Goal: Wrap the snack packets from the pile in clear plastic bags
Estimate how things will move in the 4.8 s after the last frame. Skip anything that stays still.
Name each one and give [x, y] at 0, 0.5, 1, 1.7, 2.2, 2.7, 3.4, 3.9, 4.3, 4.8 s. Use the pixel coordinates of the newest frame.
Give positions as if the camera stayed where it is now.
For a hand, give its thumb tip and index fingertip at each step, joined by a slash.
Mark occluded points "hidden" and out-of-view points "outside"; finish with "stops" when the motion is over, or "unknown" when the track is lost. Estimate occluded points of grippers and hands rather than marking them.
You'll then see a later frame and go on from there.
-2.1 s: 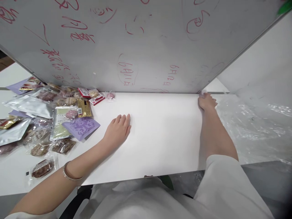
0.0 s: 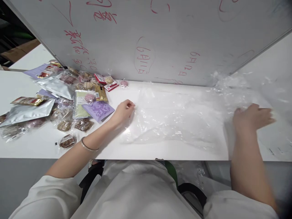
clear plastic bag: [171, 119] [156, 115] [144, 113] [155, 111] stops
gold snack packet: [100, 93] [100, 93] [96, 90] [150, 120] [150, 116] [150, 116] [146, 116] [143, 116] stops
purple patterned packet: [99, 111] [99, 111] [99, 111] [99, 111] [101, 107] [105, 106] [157, 117] [153, 113] stops
green packet with silver back: [84, 105] [84, 105] [84, 105] [84, 105] [84, 105] [84, 105] [84, 105] [84, 105] [94, 104] [108, 100]
brown snack in clear wrapper: [83, 124] [83, 124] [83, 124] [83, 124] [83, 124] [83, 124] [83, 124] [83, 124] [96, 117] [106, 107]
red packet with white label: hidden hidden hidden hidden hidden hidden hidden hidden [83, 116] [88, 110]
left hand: [134, 108]/[134, 107] [144, 119]/[144, 107] [109, 96]/[109, 90] [146, 123]/[143, 120] [113, 116]/[113, 109] [110, 117]/[116, 105] [147, 120]/[157, 120] unknown
right hand: [234, 101]/[250, 94] [150, 131]/[145, 113] [152, 130]/[147, 122] [156, 120]/[146, 116] [152, 124]/[149, 110] [155, 122]/[149, 110] [159, 119]/[154, 108] [163, 119]/[154, 114] [164, 118]/[154, 113] [160, 117]/[158, 112]

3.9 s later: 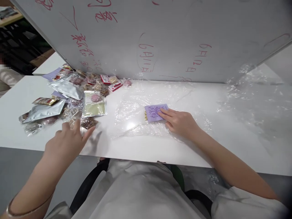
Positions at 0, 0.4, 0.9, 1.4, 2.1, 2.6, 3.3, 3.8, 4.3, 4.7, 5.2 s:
clear plastic bag: [157, 111] [157, 111] [157, 111] [161, 112] [161, 105] [160, 107] [159, 105] [162, 103] [164, 108] [155, 107] [158, 111]
gold snack packet: [146, 115] [146, 115] [146, 115] [146, 115] [146, 115] [160, 119] [158, 117] [166, 103] [160, 108] [157, 103] [176, 114]
purple patterned packet: [156, 113] [156, 112] [156, 112] [159, 110] [159, 110] [159, 110] [159, 109] [167, 97] [158, 116] [159, 110] [162, 111]
brown snack in clear wrapper: [72, 137] [72, 137] [72, 137] [72, 137] [72, 137] [140, 110] [140, 111] [144, 101] [140, 106] [141, 103] [143, 111]
green packet with silver back: [94, 105] [98, 103] [110, 99] stops
brown snack in clear wrapper: [89, 123] [100, 116] [107, 106] stops
red packet with white label: hidden [87, 115] [93, 109] stops
right hand: [167, 119]/[158, 113] [168, 119]/[158, 113] [163, 117]/[161, 112] [175, 134]/[175, 131] [190, 105]/[187, 101] [180, 103]/[174, 104] [176, 114]/[166, 104] [186, 102]/[182, 106] [195, 104]/[194, 97] [183, 110]/[174, 109] [186, 111]/[188, 114]

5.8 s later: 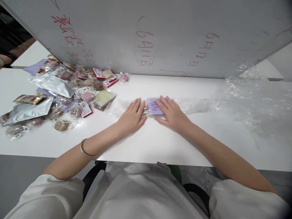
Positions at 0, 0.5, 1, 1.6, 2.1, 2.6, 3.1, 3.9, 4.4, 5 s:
clear plastic bag: [157, 107] [156, 103] [152, 110] [158, 109] [163, 106] outside hidden hidden hidden hidden
purple patterned packet: [156, 107] [155, 102] [152, 110] [158, 108] [162, 106] outside hidden hidden hidden hidden
brown snack in clear wrapper: [145, 109] [142, 101] hidden hidden hidden outside hidden hidden hidden hidden
clear plastic bag: hidden hidden hidden hidden [255, 94] [255, 94] [226, 100] [156, 113] [159, 125] [153, 110]
left hand: [146, 118]/[145, 102] [133, 107]/[137, 102] [154, 111]/[157, 104] [157, 116]/[157, 105] [156, 113]/[159, 109] [144, 98]/[149, 102] [146, 99]/[151, 104] [148, 117]/[153, 120] [128, 99]/[127, 103] [114, 99]/[123, 87]
right hand: [155, 119]/[154, 101] [169, 108]/[160, 96] [162, 113]/[152, 106] [163, 111]/[154, 102] [153, 120]/[151, 113] outside unknown

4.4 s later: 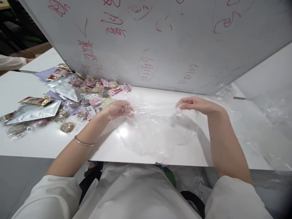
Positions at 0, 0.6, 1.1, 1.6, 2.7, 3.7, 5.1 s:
clear plastic bag: [157, 128] [151, 117] [152, 119] [153, 121] [152, 124] stops
green packet with silver back: [108, 102] [108, 102] [109, 103] [106, 84] [155, 123] stops
left hand: [132, 105]/[131, 109] [120, 105]/[128, 96] [113, 110]/[111, 108] [105, 86]/[106, 89] unknown
right hand: [178, 110]/[175, 111] [145, 121]/[148, 108] unknown

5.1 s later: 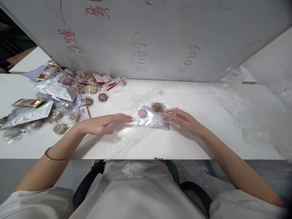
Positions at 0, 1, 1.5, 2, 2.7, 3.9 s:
clear plastic bag: [146, 119] [146, 109] [148, 110] [148, 110] [152, 114] [149, 114]
left hand: [118, 131]/[133, 121] [119, 107]/[116, 101] [147, 130]/[154, 116] [136, 122]/[147, 110] [135, 113]/[131, 117] [144, 125]/[144, 119]
right hand: [172, 118]/[172, 124] [166, 107]/[168, 105] [160, 120]/[154, 108] [165, 122]/[152, 110] [168, 116]/[174, 116] [164, 124]/[161, 120]

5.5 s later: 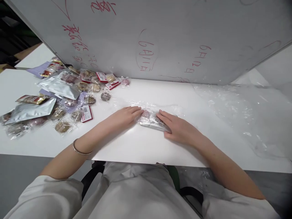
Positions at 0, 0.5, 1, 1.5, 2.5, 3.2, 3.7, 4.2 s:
clear plastic bag: [152, 117] [160, 122] [155, 118] [153, 111] [156, 113] [191, 95] hidden hidden
green packet with silver back: [153, 122] [164, 122] [156, 118] [153, 110] [156, 113] [191, 95] hidden hidden
pink round snack in clear wrapper: [145, 114] [146, 122] [144, 117] [143, 107] hidden hidden hidden hidden
left hand: [135, 121]/[144, 114] [139, 112]/[138, 111] [135, 124]/[137, 115] [137, 110]/[140, 112] [150, 115]/[153, 110] [142, 106]/[142, 105] [145, 110]/[145, 110] [145, 111]/[144, 110]
right hand: [166, 130]/[156, 115] [174, 116]/[176, 116] [163, 128]/[159, 112] [165, 120]/[156, 107] [168, 119]/[186, 96] [203, 97]/[194, 96] unknown

